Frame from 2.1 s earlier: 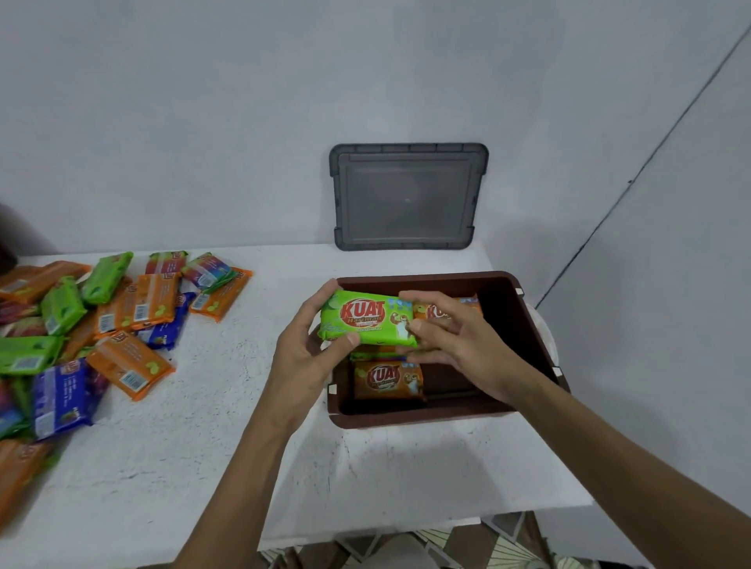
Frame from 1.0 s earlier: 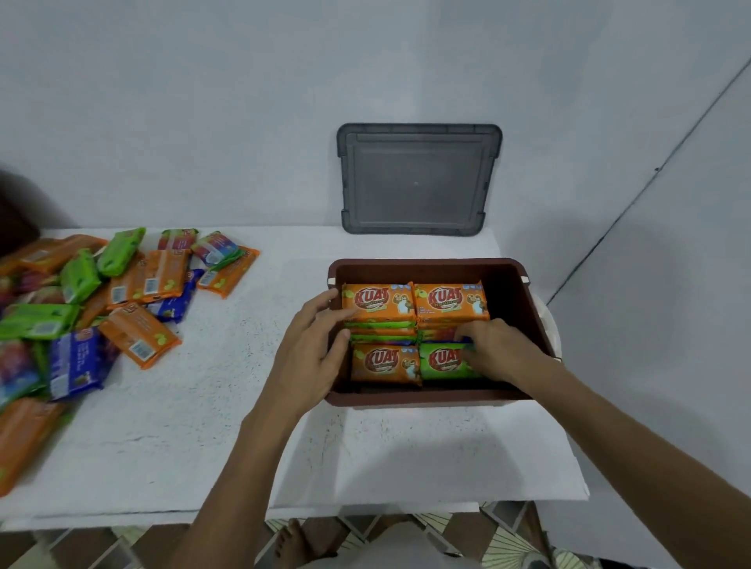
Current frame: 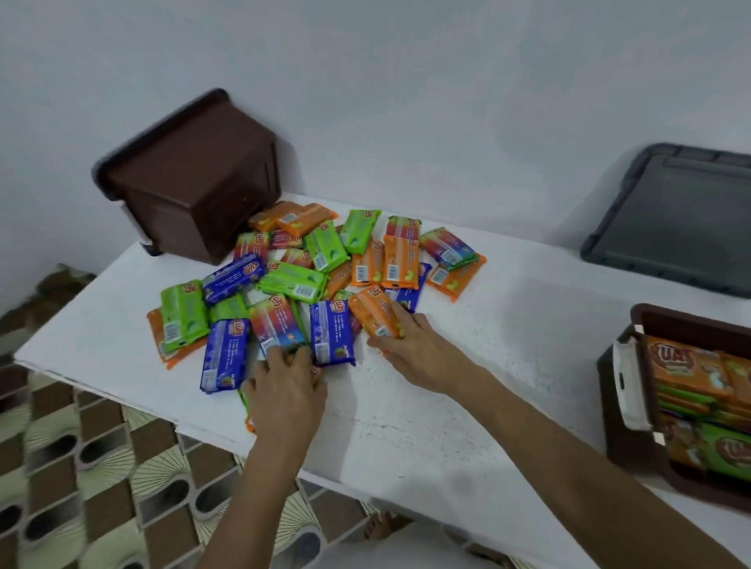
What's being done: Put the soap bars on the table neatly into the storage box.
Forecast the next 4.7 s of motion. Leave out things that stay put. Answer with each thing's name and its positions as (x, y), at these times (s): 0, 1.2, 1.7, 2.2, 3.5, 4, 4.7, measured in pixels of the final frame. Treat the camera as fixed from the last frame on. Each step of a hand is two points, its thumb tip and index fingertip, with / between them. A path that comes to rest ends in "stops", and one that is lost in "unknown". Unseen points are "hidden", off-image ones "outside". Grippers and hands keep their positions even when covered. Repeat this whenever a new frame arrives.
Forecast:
orange soap bar: (375, 313) outside (677, 428) stops
orange soap bar: (261, 405) (645, 332) (687, 356) (719, 364) outside outside outside
left hand: (319, 384)/(302, 360) (633, 346)/(627, 294) (683, 366)/(665, 319) (710, 375)/(715, 325) (685, 401)/(690, 376) (459, 325)/(458, 306) (425, 277)/(391, 252)
right hand: (386, 354)/(369, 338) outside (709, 443)/(682, 410) outside outside (566, 294)/(554, 267) (445, 272)/(438, 253)

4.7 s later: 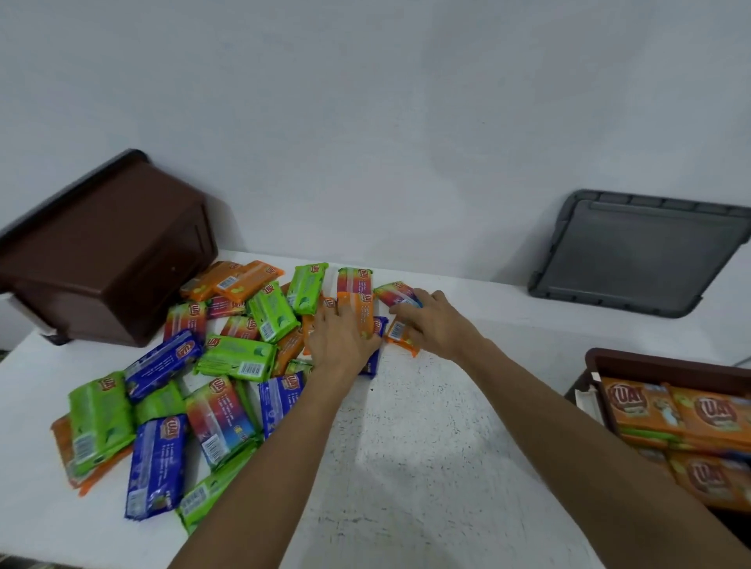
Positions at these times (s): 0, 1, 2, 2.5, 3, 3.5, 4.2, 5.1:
rainbow soap bar: (398, 296) outside (667, 479) stops
orange soap bar: (357, 311) (596, 417) (648, 447) outside (731, 484) (750, 486) stops
orange soap bar: (402, 336) (402, 336) (402, 336) (402, 336) (402, 336) (402, 336) (428, 323) (736, 486)
blue soap bar: (373, 350) (373, 350) (373, 350) (373, 350) (373, 350) (373, 350) (374, 337) (653, 436)
left hand: (383, 336)/(344, 311) (619, 455)/(569, 372) (655, 470)/(616, 410) (689, 464)/(678, 423) (654, 462)/(634, 428) (458, 409)/(451, 384) (385, 358)/(361, 318) (678, 467)/(619, 390)
right hand: (402, 328)/(393, 308) outside (708, 445)/(685, 419) outside outside/(743, 462) (594, 370)/(578, 342) (421, 349)/(409, 330) outside/(742, 451)

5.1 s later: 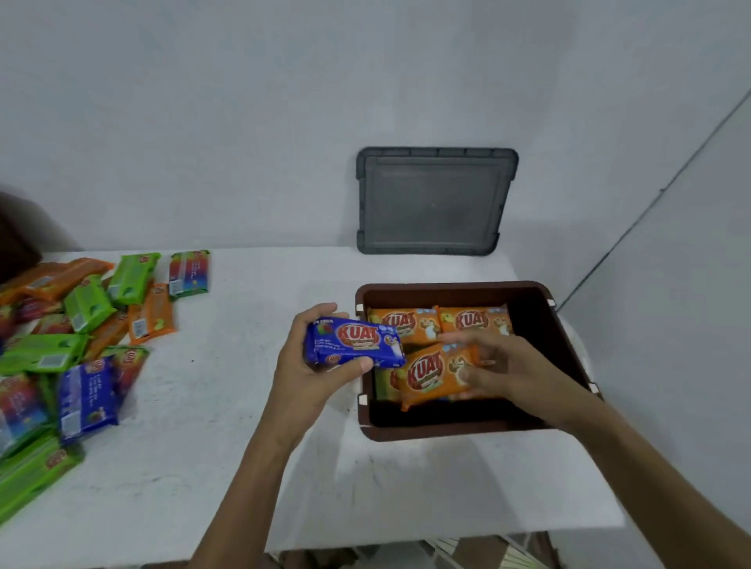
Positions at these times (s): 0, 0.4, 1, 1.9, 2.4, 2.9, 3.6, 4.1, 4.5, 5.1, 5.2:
orange soap bar: (439, 372) (415, 378) (410, 378) (410, 378) (410, 378) (410, 378) (410, 378) (410, 378) hidden hidden hidden
blue soap bar: (356, 341) (368, 346) (422, 344) (485, 377) stops
blue soap bar: (88, 397) (88, 397) (88, 397) (88, 397) (88, 397) (93, 391) (301, 324) (422, 360) (411, 368) stops
green soap bar: (35, 474) (35, 474) (35, 474) (35, 474) (68, 448) (68, 458) (183, 345) (357, 320) (364, 320) (463, 327) (493, 337)
left hand: (368, 361)/(336, 310) (379, 362)/(347, 316) (426, 372)/(398, 315) (324, 379)/(329, 352) (72, 459)/(55, 432) (64, 486)/(39, 439) (186, 375)/(158, 322) (356, 350)/(331, 303) (362, 344)/(336, 303) (420, 353)/(406, 298) (409, 351)/(395, 302)
right hand: (459, 373)/(441, 342) (440, 384)/(420, 352) (464, 348)/(449, 317) (419, 330)/(416, 304) (131, 405)/(87, 386) (105, 418)/(67, 406) (326, 317)/(317, 287) (449, 367)/(435, 333) (431, 368)/(417, 333) (495, 329)/(482, 299) (524, 338)/(509, 310)

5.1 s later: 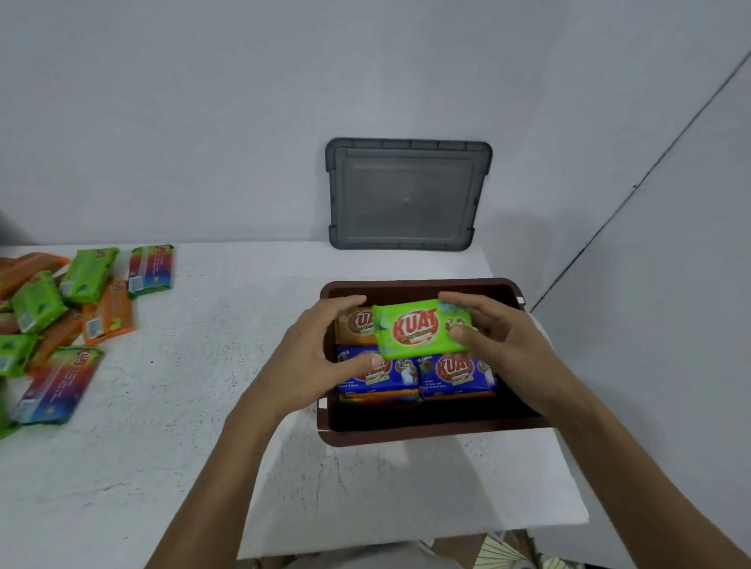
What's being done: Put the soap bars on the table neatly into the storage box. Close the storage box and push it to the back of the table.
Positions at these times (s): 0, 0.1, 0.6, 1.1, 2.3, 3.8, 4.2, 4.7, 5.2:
green soap bar: (422, 327) (455, 337) (454, 364) (458, 368) (458, 368) hidden hidden hidden hidden
brown storage box: (434, 361) (434, 361) (434, 361) (434, 361) (434, 361) (434, 361) (434, 361) (425, 381) (408, 283)
grey box lid: (406, 195) (406, 195) (406, 195) (406, 195) (411, 283) (411, 343) (409, 344) (406, 306) (395, 235)
left hand: (377, 354)/(366, 296) (369, 352)/(357, 300) (364, 353)/(352, 309) (345, 265)/(332, 238) (321, 259)/(332, 252) (357, 364)/(326, 325) (375, 374)/(326, 324) (364, 315)/(324, 276) (351, 226)/(330, 199)
right hand: (456, 329)/(444, 298) (485, 338)/(472, 309) (465, 360)/(456, 332) (482, 230)/(481, 221) (525, 248)/(511, 250) (536, 351)/(535, 321) (536, 347)/(539, 317) (485, 316)/(513, 274) (466, 222)/(485, 197)

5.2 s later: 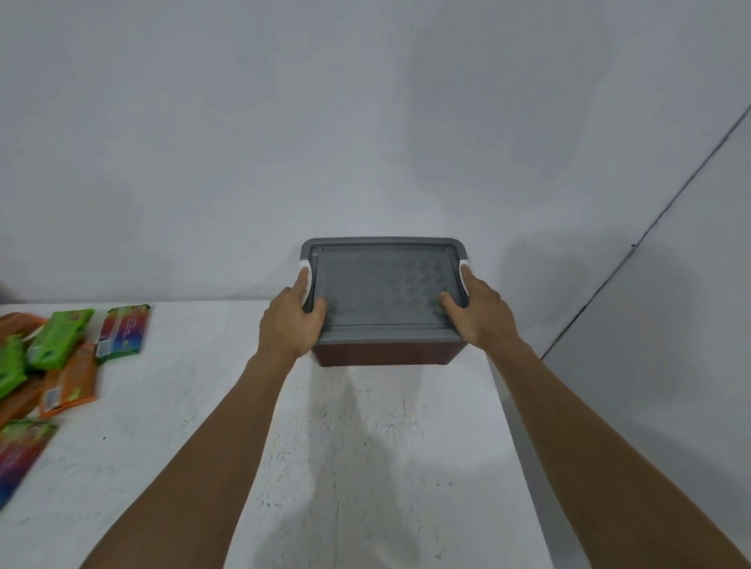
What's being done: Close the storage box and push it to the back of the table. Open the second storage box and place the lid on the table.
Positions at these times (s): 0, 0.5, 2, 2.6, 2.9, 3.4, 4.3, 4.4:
brown storage box: (385, 351) (385, 352) hidden hidden (327, 373) stops
grey box lid: (385, 287) (389, 279) hidden hidden (444, 263) stops
brown storage box: hidden hidden outside outside outside (121, 533) hidden hidden
grey box lid: hidden hidden outside outside outside (94, 441) (161, 513) (164, 511)
left hand: (321, 293)/(302, 265) (314, 306)/(300, 280) outside outside outside outside outside outside/(3, 497)
right hand: (443, 290)/(465, 261) (433, 292)/(454, 280) outside outside outside (188, 414)/(222, 413) (314, 485)/(324, 466) (290, 494)/(308, 481)

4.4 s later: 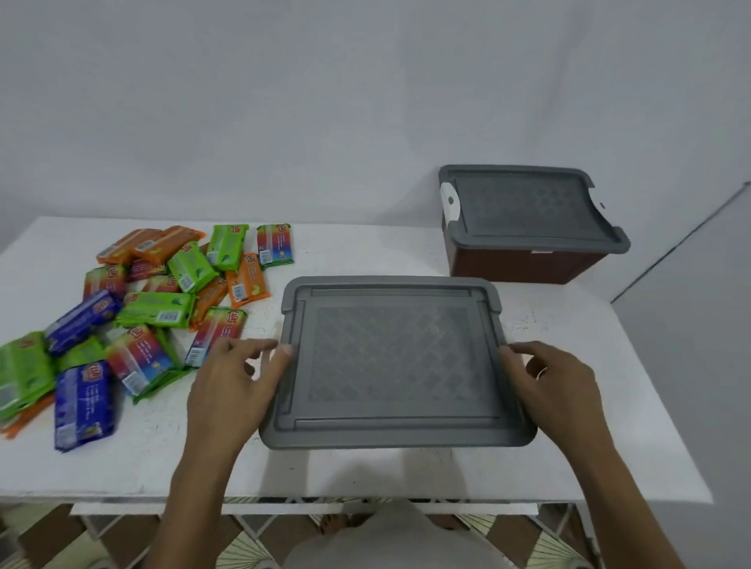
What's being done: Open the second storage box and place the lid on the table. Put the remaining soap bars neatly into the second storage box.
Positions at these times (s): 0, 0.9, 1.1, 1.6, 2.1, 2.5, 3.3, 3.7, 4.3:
rainbow soap bar: (275, 244) (275, 244) (275, 244) (275, 244) (275, 244) (275, 244) (275, 244) (281, 240) (335, 258)
green soap bar: (227, 245) (227, 245) (227, 245) (227, 245) (227, 245) (227, 245) (227, 245) (236, 239) (235, 228)
brown storage box: hidden (391, 383) (391, 383) (391, 383) (389, 387) (376, 418) (415, 416) stops
grey box lid: (395, 360) (416, 226) (434, 179) (452, 247) (468, 245) stops
left hand: (284, 344)/(280, 341) (266, 190)/(286, 190) (322, 182)/(328, 181) (382, 236)/(382, 230) (322, 292)/(322, 272) (280, 333)/(279, 297) (235, 239)/(224, 229) (245, 241)/(229, 212) (233, 248)/(211, 205)
right hand: (505, 348)/(506, 345) (570, 210)/(552, 200) (563, 190)/(564, 158) (522, 273)/(529, 245) (482, 301)/(483, 275) (456, 340)/(461, 311) (288, 256)/(251, 244) (287, 256)/(266, 239) (353, 255)/(341, 222)

